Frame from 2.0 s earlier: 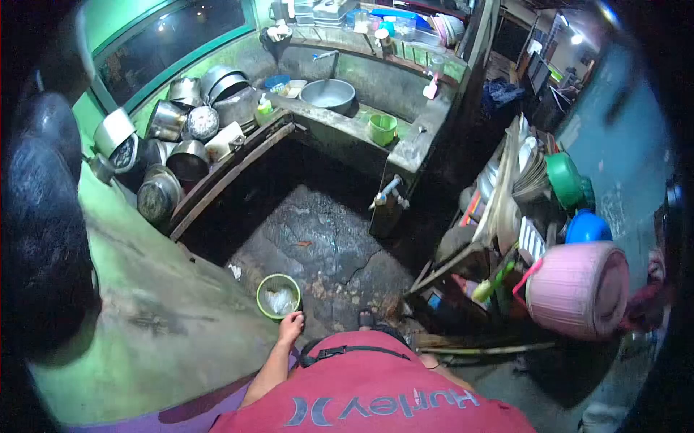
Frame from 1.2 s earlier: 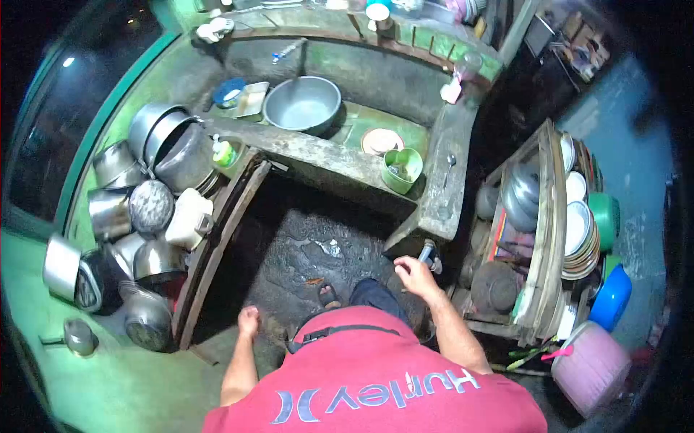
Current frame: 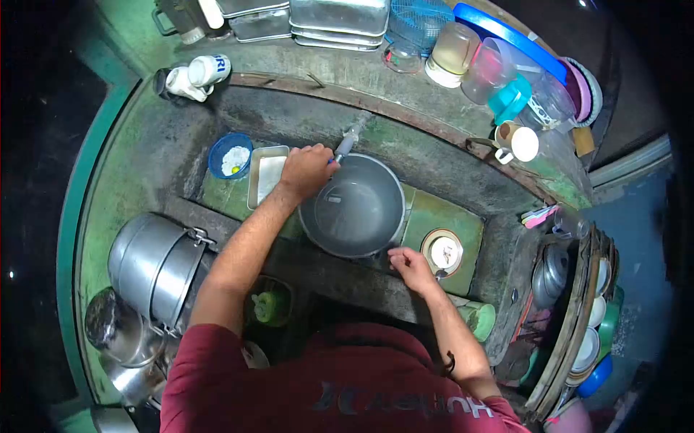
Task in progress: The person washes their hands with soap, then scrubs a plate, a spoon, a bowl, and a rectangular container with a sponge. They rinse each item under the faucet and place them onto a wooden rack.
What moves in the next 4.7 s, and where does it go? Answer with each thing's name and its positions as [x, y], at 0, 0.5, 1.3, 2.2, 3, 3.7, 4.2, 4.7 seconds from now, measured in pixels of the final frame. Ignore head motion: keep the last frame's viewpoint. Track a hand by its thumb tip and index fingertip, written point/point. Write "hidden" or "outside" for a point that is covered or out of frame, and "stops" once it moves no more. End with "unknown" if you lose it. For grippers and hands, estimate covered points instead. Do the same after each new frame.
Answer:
green dish soap bottle: [267, 307] [267, 307] [267, 307] [267, 307] [271, 303] [280, 297] [508, 272] [497, 268]
left hand: [336, 166]/[326, 160] [318, 178]/[322, 180] [326, 177]/[337, 176] [324, 172]/[335, 180] [268, 292]/[256, 269] [297, 304]/[275, 293] [408, 273]/[441, 264] [404, 261]/[445, 255]
right hand: [393, 258]/[391, 254] [352, 173]/[327, 174] [322, 180]/[326, 184] [403, 262]/[400, 254] [323, 165]/[336, 163] [427, 315]/[424, 310] [518, 295]/[517, 266] [507, 283]/[511, 255]

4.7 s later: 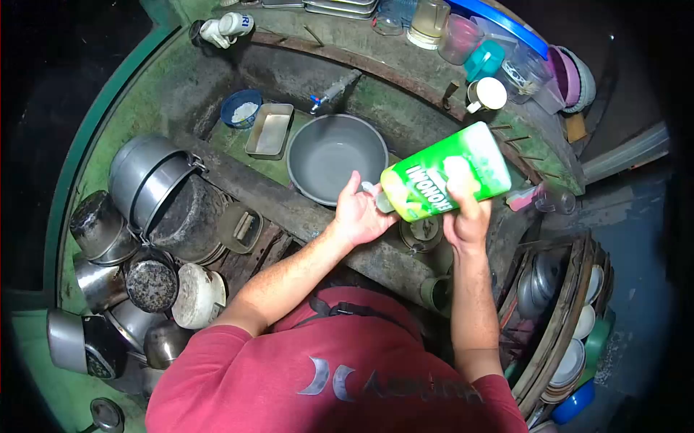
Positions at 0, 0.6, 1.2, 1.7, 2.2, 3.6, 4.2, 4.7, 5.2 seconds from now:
green dish soap bottle: [445, 173] [431, 170] [295, 207] [239, 231] hidden [243, 221] stops
small white bowl: [422, 228] [422, 228] [422, 228] [422, 228] [422, 228] [422, 228] [422, 228] [425, 222] [426, 210]
left hand: [355, 169]/[399, 175] [340, 165]/[390, 168] [240, 219]/[269, 208] [206, 253]/[226, 243] [338, 146]/[378, 136] [371, 174]/[370, 161] [340, 153]/[352, 158] [285, 161]/[294, 168] [361, 202]/[362, 205]
right hand: [453, 184]/[459, 158] [449, 168]/[447, 152] [300, 185]/[288, 188] [241, 224]/[240, 227] [348, 158]/[365, 134] [341, 169]/[346, 160] [338, 161]/[341, 155] [411, 236]/[413, 240] [411, 225]/[414, 221]

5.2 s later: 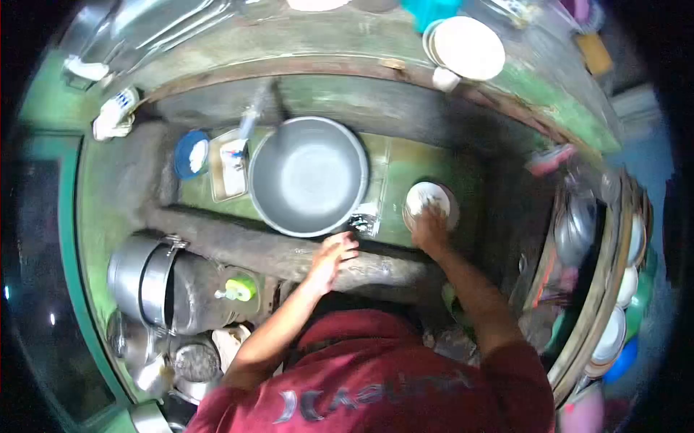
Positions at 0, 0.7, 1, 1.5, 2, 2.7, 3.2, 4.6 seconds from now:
small white bowl: [427, 201] [168, 172] [160, 146] [152, 146] [148, 156] [225, 164] [262, 182] [259, 180]
crumpled tissue and food scraps: [429, 202] [180, 170] [181, 152] [197, 157] stops
left hand: [340, 241]/[345, 237] [170, 182]/[160, 175] [159, 161]/[153, 142] [154, 158]/[143, 142] [152, 166]/[140, 154] [214, 177]/[216, 160] [246, 196]/[254, 175] [245, 191]/[251, 178]
right hand: [413, 226]/[416, 217] [322, 233]/[324, 218] [368, 238]/[376, 230] [366, 237]/[375, 232] [374, 254]/[381, 248] [238, 174]/[235, 159] [231, 158]/[223, 159] [240, 201]/[238, 202]

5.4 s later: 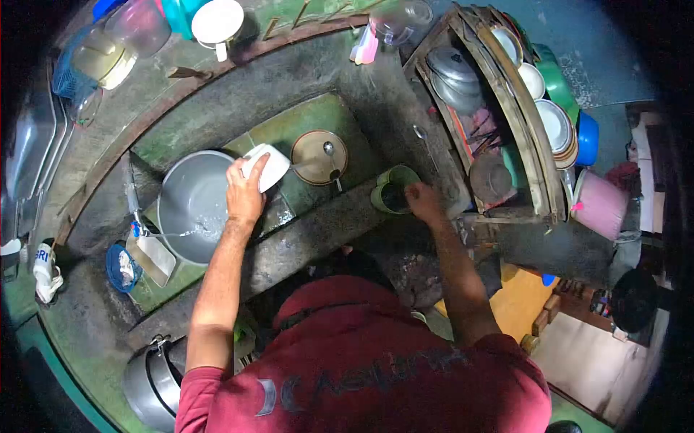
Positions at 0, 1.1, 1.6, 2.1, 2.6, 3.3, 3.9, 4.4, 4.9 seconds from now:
green dish soap bottle: [227, 334] [227, 334] [229, 335] [228, 311] [479, 161] [466, 165] [413, 178] [258, 328] [235, 348]
small white bowl: [267, 167] [302, 236] stops
left hand: [254, 190]/[262, 156] [277, 268]/[266, 262] [231, 339]/[230, 333] [230, 342]/[203, 318] [352, 221]/[333, 195] [274, 254]/[267, 247] [340, 266]/[329, 237] [273, 328]/[254, 328] [233, 347]/[221, 353]
right hand: [407, 194]/[410, 190] [402, 174]/[414, 184] [399, 173]/[406, 179] [368, 235]/[363, 238] [497, 170]/[480, 135] [473, 168]/[484, 143] [432, 163]/[414, 157] [310, 267]/[299, 267] [385, 201]/[382, 192]

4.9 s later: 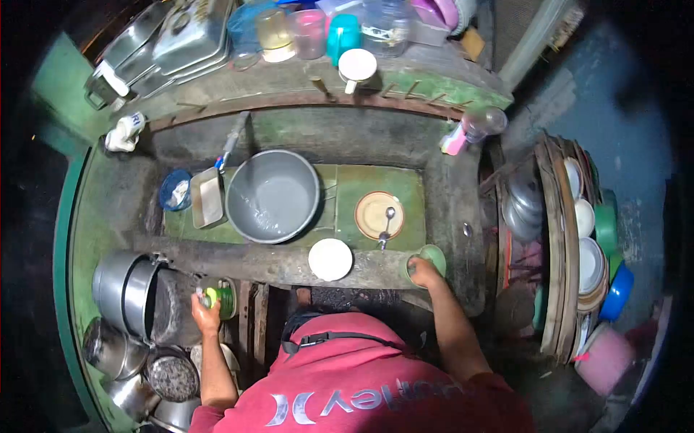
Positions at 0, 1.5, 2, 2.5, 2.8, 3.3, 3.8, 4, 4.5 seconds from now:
left hand: [216, 300]/[203, 296] [215, 220]/[210, 211] [228, 241]/[224, 234] [237, 242]/[235, 235] [236, 239]/[234, 232] [236, 228]/[235, 223] [233, 242]/[231, 237] [232, 237]/[230, 232] [245, 239]/[244, 234]

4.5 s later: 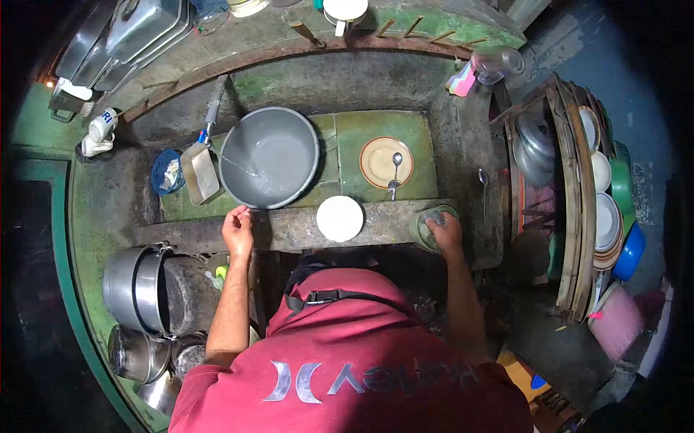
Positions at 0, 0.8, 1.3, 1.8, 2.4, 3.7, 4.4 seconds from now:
small white bowl: [339, 219] [339, 219] [355, 210] [352, 191] [339, 178] [346, 168] [301, 148]
gray-green scouring sponge: [435, 220] [440, 228] [390, 197] [337, 213] [334, 194] [363, 133] [325, 173]
left hand: [245, 212]/[244, 206] [331, 226]/[320, 220] [341, 214]/[337, 192] [334, 183]/[337, 173] [320, 188]/[322, 166] [338, 167]/[347, 156] [293, 181]/[295, 174]
right hand: [428, 222]/[437, 215] [458, 209]/[451, 209] [402, 194]/[403, 187] [338, 225]/[334, 205] [339, 217]/[326, 204] [365, 146]/[363, 139] [331, 149]/[329, 149]

